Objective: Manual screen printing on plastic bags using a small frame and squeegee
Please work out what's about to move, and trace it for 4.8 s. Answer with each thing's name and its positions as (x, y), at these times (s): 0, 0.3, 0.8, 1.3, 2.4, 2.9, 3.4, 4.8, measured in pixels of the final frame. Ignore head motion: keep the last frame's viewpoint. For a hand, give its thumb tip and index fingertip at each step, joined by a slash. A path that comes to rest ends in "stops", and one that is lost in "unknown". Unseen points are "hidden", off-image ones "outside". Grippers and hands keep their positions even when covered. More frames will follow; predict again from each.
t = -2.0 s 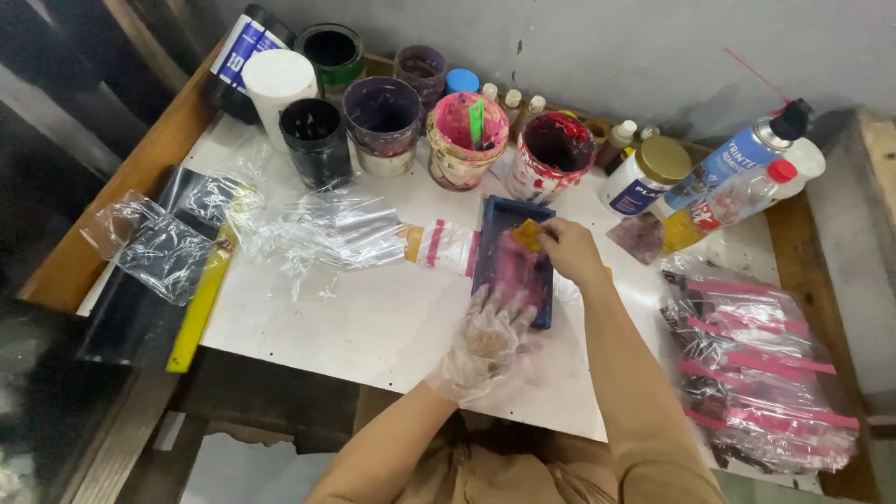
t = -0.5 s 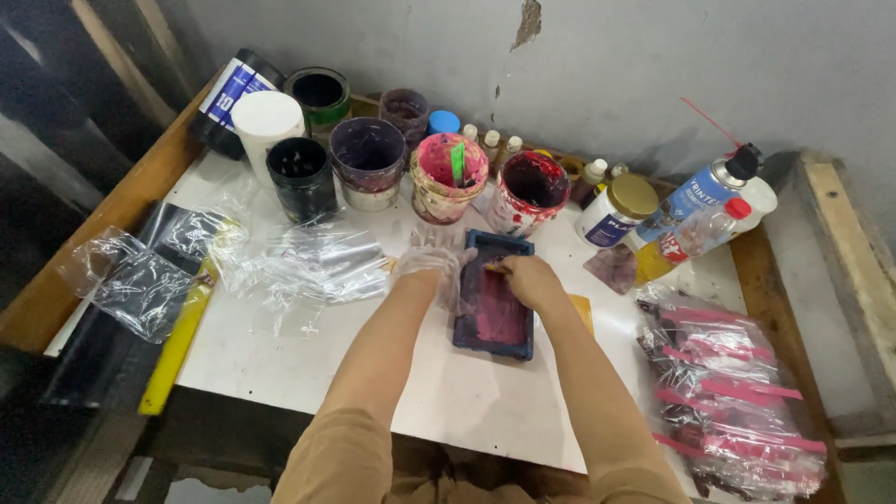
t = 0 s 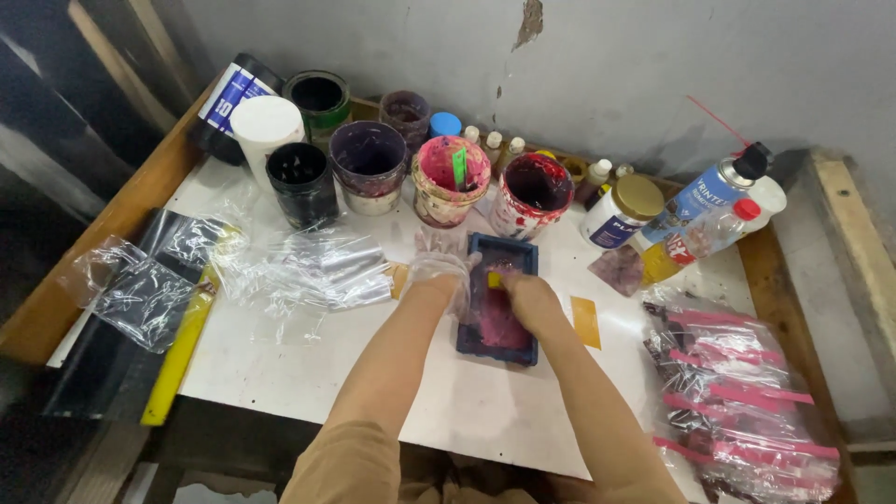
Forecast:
small yellow squeegee: (497, 280) (496, 296) (504, 271) (502, 262) (503, 279) (493, 323) (508, 270) (489, 326)
left hand: (491, 272)/(487, 256) (498, 262)/(479, 238) (494, 263)/(468, 231) (482, 259)/(459, 227) (490, 271)/(476, 246) (488, 259)/(464, 222) (479, 268)/(456, 240) (482, 278)/(476, 264)
right hand: (511, 286)/(505, 287) (509, 307)/(499, 307) (517, 272)/(510, 267) (517, 270)/(512, 260) (514, 283)/(505, 280) (508, 332)/(499, 333) (519, 276)/(518, 274) (507, 341)/(494, 340)

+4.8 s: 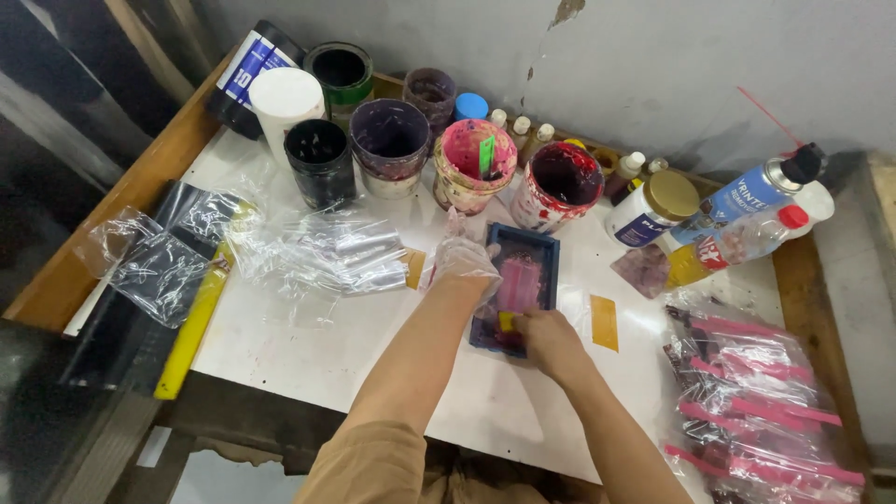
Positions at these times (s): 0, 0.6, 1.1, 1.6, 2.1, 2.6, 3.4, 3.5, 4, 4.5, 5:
small yellow squeegee: (508, 322) (523, 254) (517, 258) (508, 314) (520, 261) (506, 293) (514, 252) (510, 257) (515, 294) (514, 302) (521, 327)
left hand: (503, 271)/(497, 257) (454, 251)/(437, 241) (397, 256)/(376, 249) (436, 221)/(430, 219) (454, 205)/(464, 231) (457, 213)/(476, 220) (396, 236)/(409, 250) (441, 215)/(459, 229) (452, 205)/(469, 223) (494, 240)/(492, 230) (455, 273)/(439, 273)
right hand: (527, 339)/(512, 337) (534, 262)/(527, 256) (532, 264)/(519, 261) (528, 325)/(518, 327) (537, 269)/(530, 260) (526, 303)/(515, 302) (529, 256)/(519, 254) (526, 264)/(516, 266) (529, 304)/(519, 295) (536, 308)/(521, 307) (533, 341)/(528, 326)

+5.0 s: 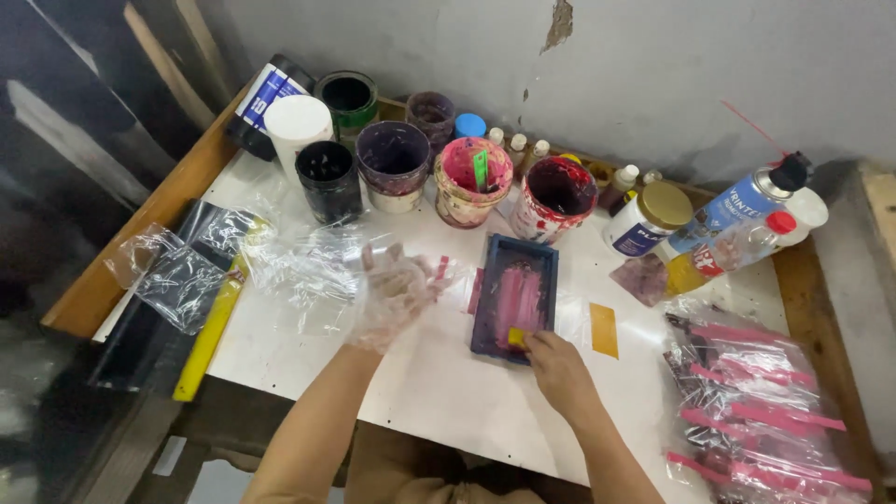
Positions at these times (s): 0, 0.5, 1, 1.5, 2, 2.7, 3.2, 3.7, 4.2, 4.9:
small yellow squeegee: (518, 337) (518, 346) (514, 347) (522, 345) (593, 367) (562, 359) (560, 360) (559, 358) (550, 356) (550, 356)
blue screen printing frame: (515, 301) (515, 301) (510, 297) (515, 294) (584, 312) (555, 307) stops
left hand: (449, 284)/(435, 285) (447, 304)/(435, 307) (444, 297)/(429, 299) (451, 298)/(431, 297) (451, 297)/(435, 295) (443, 306)/(436, 303) (444, 311)/(438, 307) (445, 314)/(437, 308) (527, 345)/(515, 329) (529, 343)/(522, 322)
right hand: (529, 351)/(524, 337) (551, 341)/(564, 322) (531, 337)/(548, 321) (544, 336)/(552, 319) (610, 357)/(618, 340) (581, 351)/(592, 333) stops

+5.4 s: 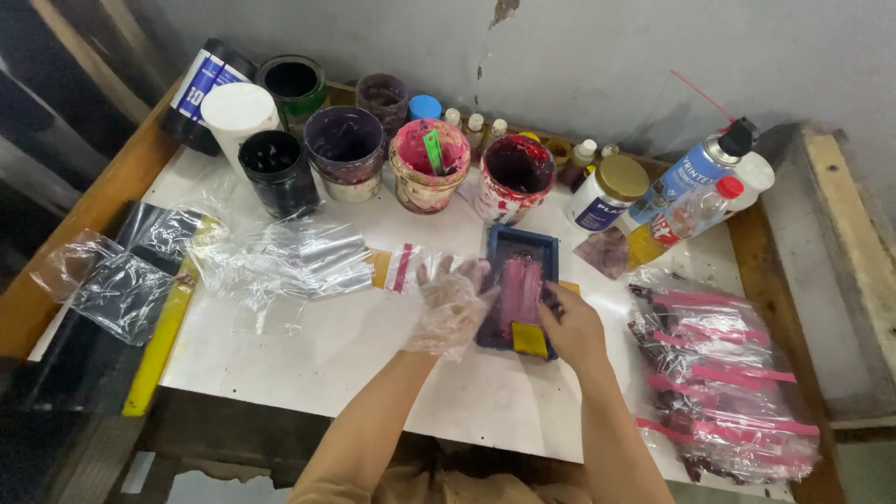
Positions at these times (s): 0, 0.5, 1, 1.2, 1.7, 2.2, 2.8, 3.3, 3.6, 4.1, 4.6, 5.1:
tub of pink ink: (428, 165) (429, 171) (443, 180) (443, 192) (453, 214) (454, 222) (455, 225) (444, 226) (447, 225) (454, 225) (448, 221) (446, 219)
green-handled spatula: (433, 150) (434, 161) (454, 200) (459, 225) (473, 230) (455, 250) (472, 237) (460, 242) (490, 239) (461, 265) (482, 241) (479, 245)
left hand: (503, 285)/(486, 264) (398, 175)/(411, 197) (429, 216)/(422, 214) (427, 210)/(423, 216) (426, 236)/(431, 235) (427, 260)/(427, 256) (433, 261)/(429, 255) (425, 251)/(421, 256) (433, 261)/(423, 258) (430, 260)/(426, 253) (431, 260)/(423, 253) (423, 255)/(424, 245)
right hand: (540, 304)/(547, 285) (438, 188)/(455, 143) (443, 216)/(446, 198) (455, 244)/(458, 230) (470, 234)/(470, 229) (457, 255)/(454, 246) (470, 243)/(468, 234) (457, 242)/(454, 235) (482, 239)/(480, 232) (463, 268)/(455, 257) (473, 247)/(474, 234) (470, 253)/(471, 242)

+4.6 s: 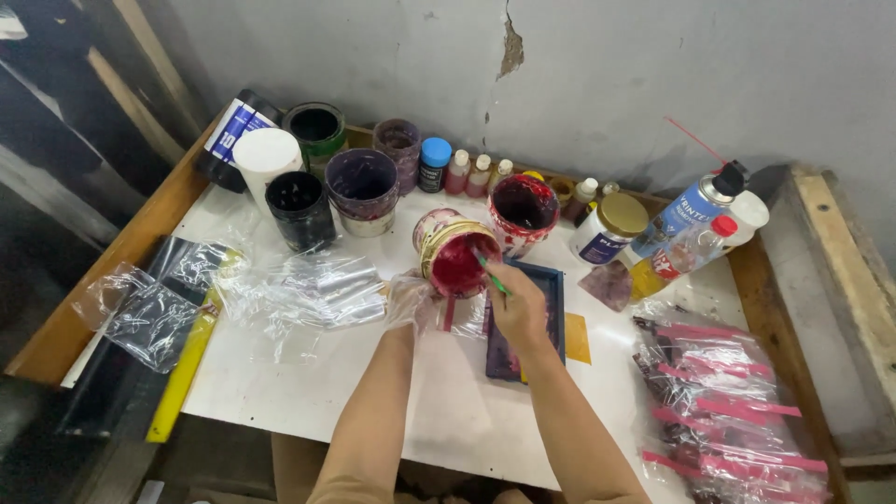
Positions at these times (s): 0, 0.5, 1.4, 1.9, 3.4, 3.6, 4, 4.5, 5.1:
tub of pink ink: (456, 253) (455, 252) (444, 248) (443, 252) (437, 251) (439, 252) (437, 250) (445, 251) (452, 256)
green-handled spatula: (491, 276) (488, 280) (480, 280) (479, 285) (472, 278) (466, 280) (470, 268) (479, 274) (499, 270)
left hand: (440, 291)/(433, 284) (432, 286)/(434, 276) (438, 290)/(417, 278) (437, 290)/(420, 280) (414, 280)/(415, 269) (411, 279)/(410, 266) (417, 270)/(421, 268) (434, 273)/(427, 265) (430, 281)/(428, 274)
right hand: (482, 280)/(483, 268) (479, 286)/(480, 275) (490, 286)/(487, 279) (480, 297)/(476, 287) (488, 279)/(485, 275) (480, 278)/(478, 278) (477, 274)/(475, 270) (488, 285)/(484, 278) (516, 268)/(515, 269)

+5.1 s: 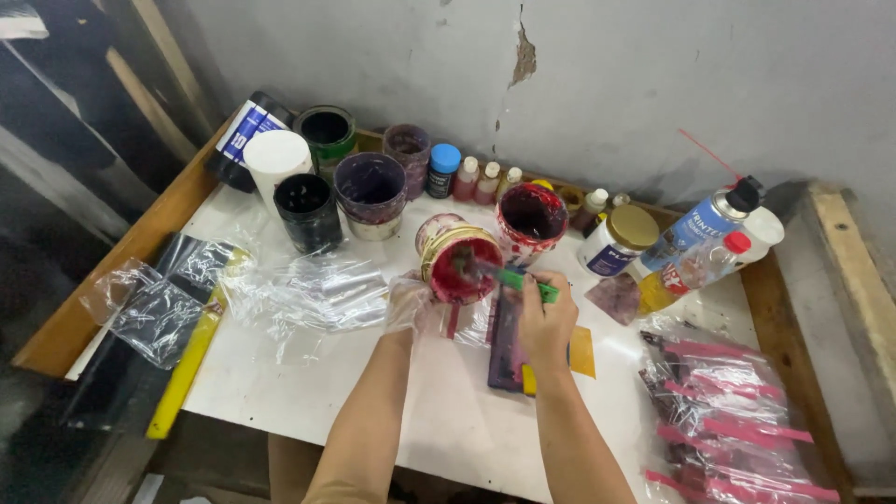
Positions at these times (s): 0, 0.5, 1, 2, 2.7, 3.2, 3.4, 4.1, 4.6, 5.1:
blue screen printing frame: (529, 333) (529, 333) (529, 333) (529, 333) (542, 328) (543, 329) stops
tub of pink ink: (459, 259) (461, 255) (454, 247) (442, 215) stops
green-handled spatula: (507, 277) (499, 276) (531, 272) (603, 274) (620, 324) (604, 323) (602, 324) (619, 322) (630, 323) (579, 245)
left hand: (436, 283)/(434, 277) (431, 281)/(436, 279) (413, 252)/(431, 272) (436, 265)/(438, 268) (505, 370)/(503, 321) (511, 373)/(514, 313) (515, 373)/(513, 310) (518, 378)/(511, 312) (518, 369)/(511, 311) (516, 360)/(510, 310)
right hand: (524, 275)/(523, 276) (520, 269)/(518, 272) (580, 277)/(583, 276) (673, 303)/(671, 309) (676, 335)/(684, 340) (641, 333)/(643, 328) (637, 335)/(639, 331) (668, 336)/(667, 332) (696, 340)/(697, 345) (640, 268)/(635, 268)

